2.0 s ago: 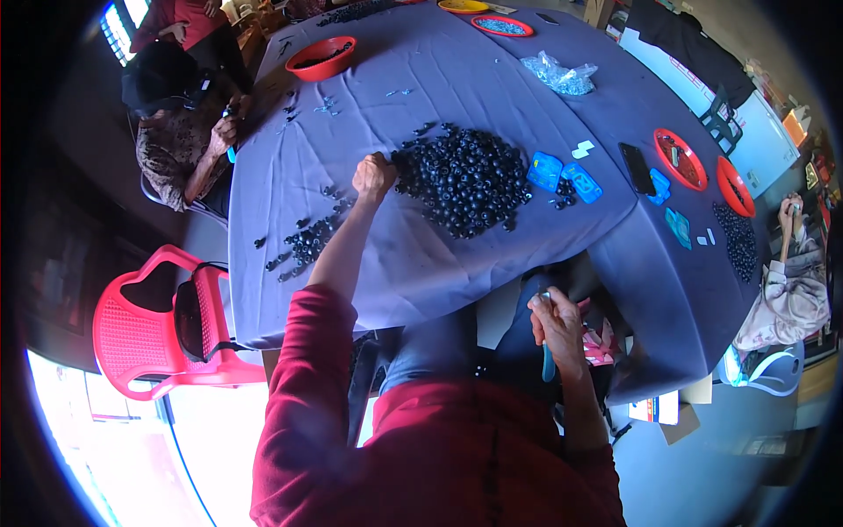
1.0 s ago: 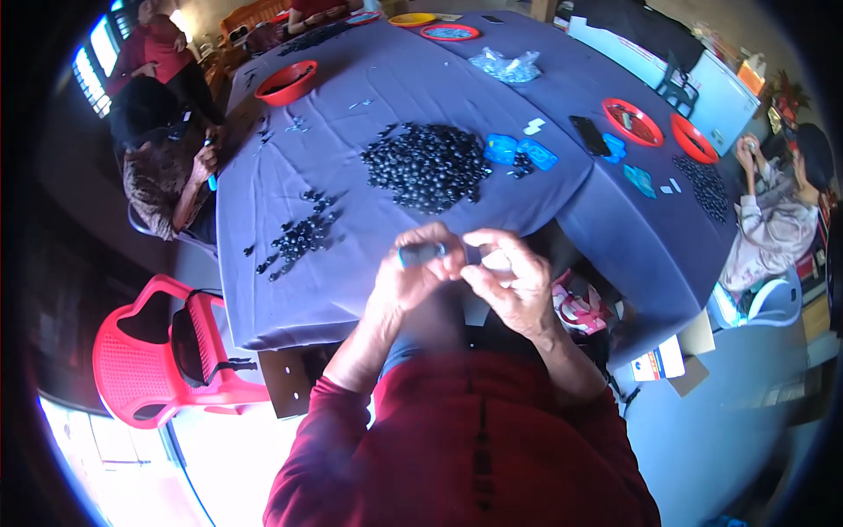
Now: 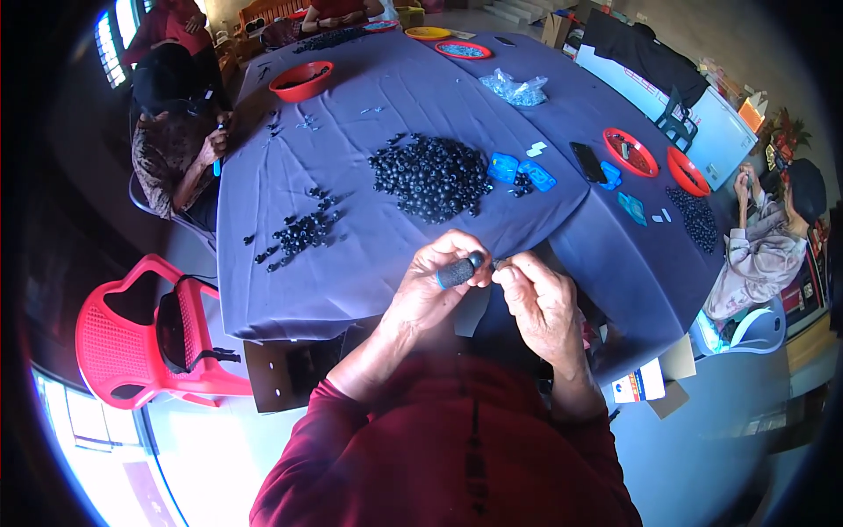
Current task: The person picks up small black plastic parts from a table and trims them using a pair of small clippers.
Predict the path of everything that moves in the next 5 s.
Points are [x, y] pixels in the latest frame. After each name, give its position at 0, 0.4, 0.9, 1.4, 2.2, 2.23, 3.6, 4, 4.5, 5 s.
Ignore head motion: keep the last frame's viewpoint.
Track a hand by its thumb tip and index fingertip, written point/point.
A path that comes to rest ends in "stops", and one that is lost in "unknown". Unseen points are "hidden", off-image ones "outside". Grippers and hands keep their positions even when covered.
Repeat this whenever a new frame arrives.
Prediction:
small clippers with blue handle: [504, 267] [499, 269] [501, 272] [524, 265] [508, 281] [509, 280] [495, 273] stops
small black plastic part: [477, 260] [482, 263] [484, 268] [478, 275] [480, 284] [484, 282] [473, 268] stops
left hand: [467, 269]/[479, 253] [470, 273]/[480, 257] [474, 276]/[480, 260] [464, 279]/[484, 272] [460, 287]/[480, 274] [462, 288]/[481, 273] [469, 278]/[475, 258] [472, 277]/[475, 259] [459, 279]/[474, 258] [470, 277]/[477, 257]
right hand: [508, 269]/[502, 273] [502, 273]/[498, 276] [498, 277]/[508, 288] [532, 269]/[513, 280] [485, 297]/[484, 275] [486, 295]/[487, 273] [494, 284]/[493, 281] stops

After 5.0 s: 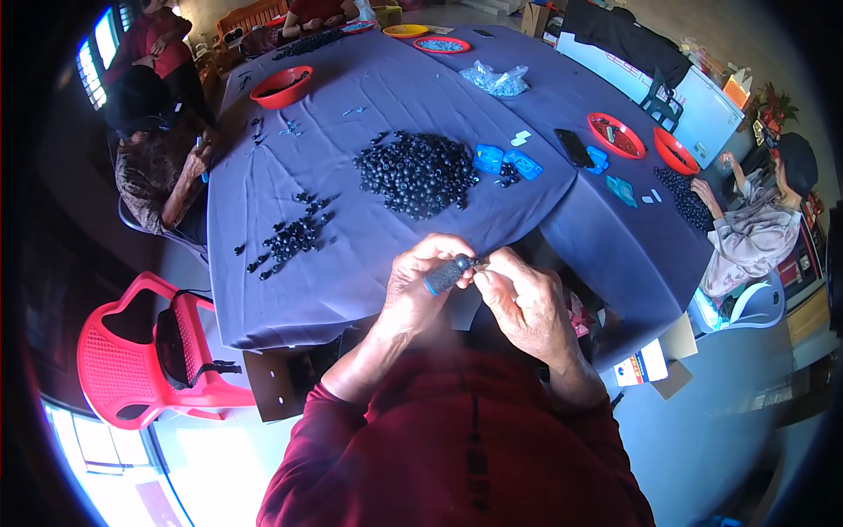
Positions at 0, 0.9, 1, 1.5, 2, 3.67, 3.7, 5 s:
small clippers with blue handle: [483, 265] [487, 265] [489, 266] [492, 263] [502, 250] [493, 267] [493, 266] [502, 271]
small black plastic part: [464, 262] [468, 262] [470, 263] [483, 260] [464, 262] [416, 232] [385, 221] hidden
left hand: [459, 271]/[465, 251] [466, 268]/[471, 255] [467, 269]/[474, 257] [474, 275]/[480, 258] [466, 271]/[471, 254] [409, 239]/[416, 226] [381, 231]/[388, 218] [353, 166]/[355, 158]
right hand: [483, 279]/[485, 274] [485, 277]/[496, 276] [487, 277]/[500, 277] [485, 272]/[500, 276] [492, 258]/[497, 269] [492, 270]/[486, 283] [493, 270]/[487, 284] [500, 268]/[497, 281]

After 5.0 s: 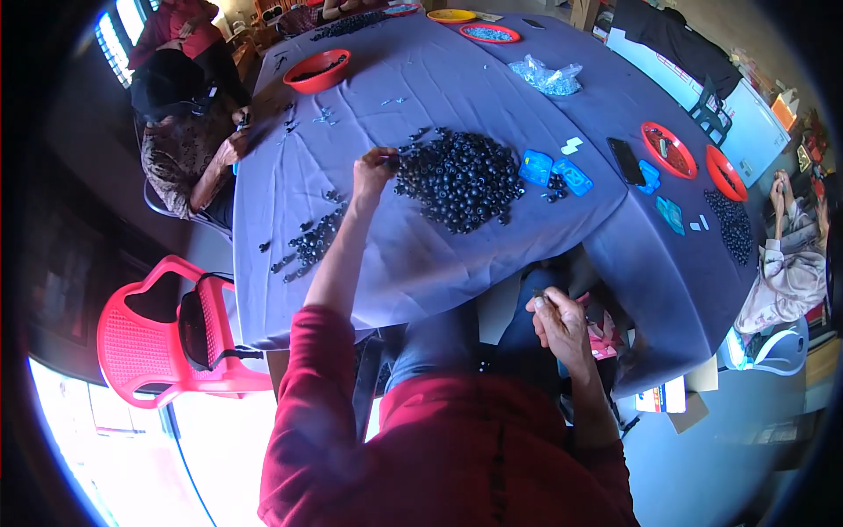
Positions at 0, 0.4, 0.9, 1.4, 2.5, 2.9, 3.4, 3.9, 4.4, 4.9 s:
small clippers with blue handle: [540, 302] [534, 310] [526, 313] [534, 309] [517, 305] [520, 307] stops
small black plastic part: [394, 159] [460, 265] [473, 269] [474, 273] [496, 296] [497, 301] [500, 299] [503, 301] [505, 302] [511, 303]
left hand: [389, 164]/[393, 155] [444, 265]/[464, 249] [466, 272]/[478, 259] [467, 283]/[484, 261] [493, 309]/[502, 286] [490, 311]/[501, 290] [496, 314]/[503, 288] [500, 315]/[506, 289] [504, 316]/[510, 291] [512, 316]/[519, 299]
right hand: [538, 299]/[532, 311] [534, 315]/[524, 322] [527, 318]/[516, 320] [532, 313]/[524, 316] [518, 315]/[530, 320] [523, 317]/[538, 323] [522, 318]/[536, 323] [525, 317]/[541, 326] [527, 318]/[543, 327] [523, 320]/[535, 325]

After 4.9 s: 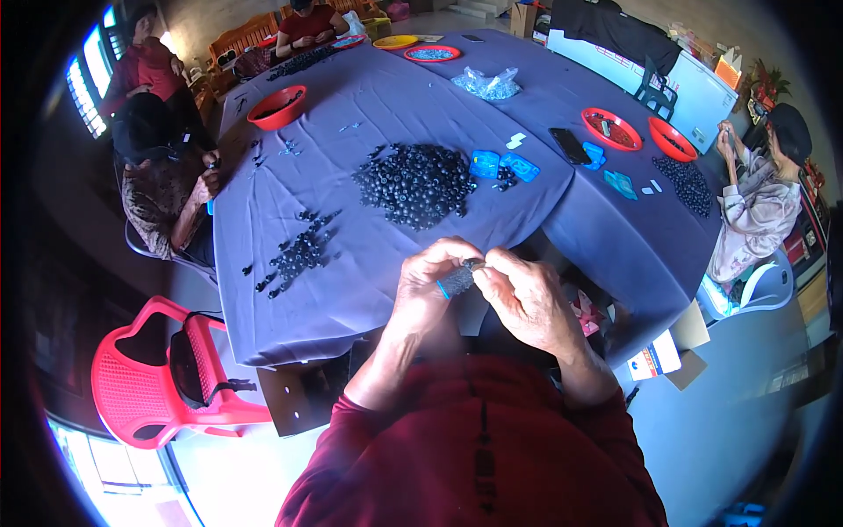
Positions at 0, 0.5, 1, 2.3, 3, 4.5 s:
small black plastic part: [470, 265] [461, 265] [447, 255] [460, 257] [460, 261] [339, 189]
left hand: [474, 276]/[476, 260] [454, 273]/[466, 259] [418, 257]/[447, 247] [445, 261]/[462, 249] [456, 277]/[462, 255] [334, 193]/[336, 188]

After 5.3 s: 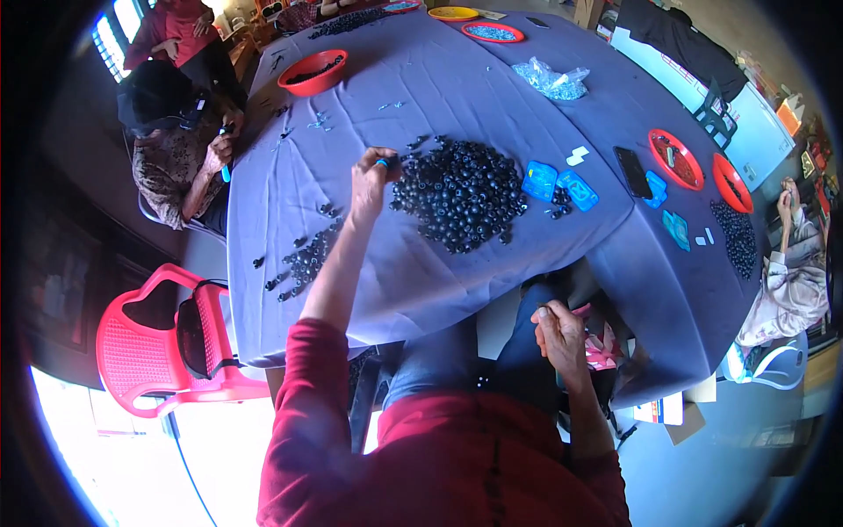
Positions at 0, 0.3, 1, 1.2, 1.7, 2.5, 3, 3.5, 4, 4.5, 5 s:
small clippers with blue handle: [544, 314] [542, 312] [532, 349] [521, 346] [516, 351] [531, 357] [519, 361] [508, 349] [509, 345] [499, 362] [517, 359]
small black plastic part: [395, 161] [466, 238] [490, 326] [491, 334] [495, 347] [487, 352] [479, 346] [482, 339] [489, 339] [490, 349] [486, 361]
left hand: [382, 164]/[389, 158] [462, 236]/[465, 224] [472, 342]/[490, 316] [473, 347]/[494, 321] [486, 354]/[504, 336] [475, 363]/[495, 342] [440, 350]/[482, 330] [468, 348]/[491, 328] [458, 341]/[494, 325] [480, 362]/[496, 337] [472, 374]/[495, 347]
right hand: [539, 310]/[535, 324] [541, 314]/[534, 324] [535, 358]/[522, 362] [526, 357]/[520, 357] [517, 361]/[523, 363] [534, 370]/[525, 369] [524, 372]/[518, 369] [511, 361]/[514, 359] [510, 356]/[517, 356] [501, 373]/[507, 370] [516, 371]/[513, 365]

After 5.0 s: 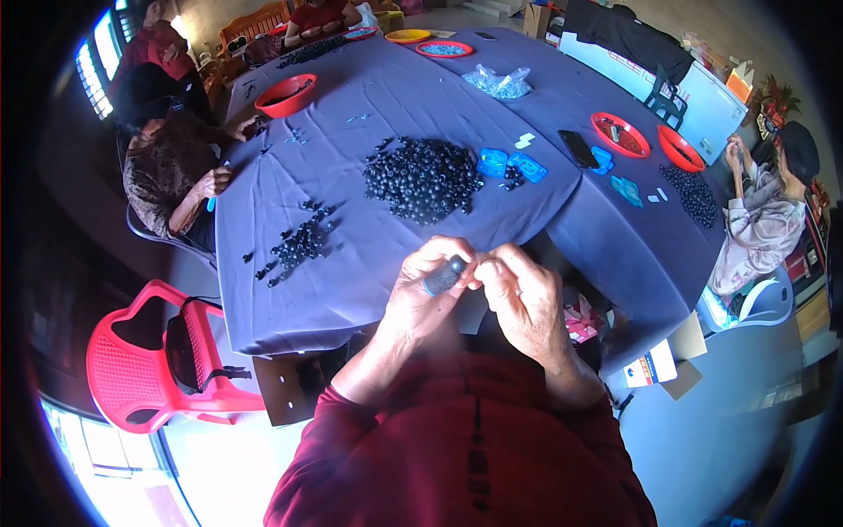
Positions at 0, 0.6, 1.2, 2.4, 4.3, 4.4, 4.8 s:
small clippers with blue handle: [483, 261] [489, 260] [479, 262] [499, 257] [493, 255] [494, 257] [511, 265]
small black plastic part: [457, 263] [464, 258] [460, 255] [456, 245] [468, 266] [472, 272] [461, 270]
left hand: [447, 273]/[463, 253] [453, 276]/[466, 255] [453, 276]/[465, 248] [440, 251]/[456, 242] [470, 278]/[463, 257] [474, 288]/[471, 266] [466, 289]/[463, 264]
right hand: [484, 267]/[483, 273] [487, 254]/[477, 275] [482, 268]/[484, 275] [505, 256]/[492, 270] [485, 253]/[488, 260] [486, 262]/[492, 269] [509, 256]/[498, 274]

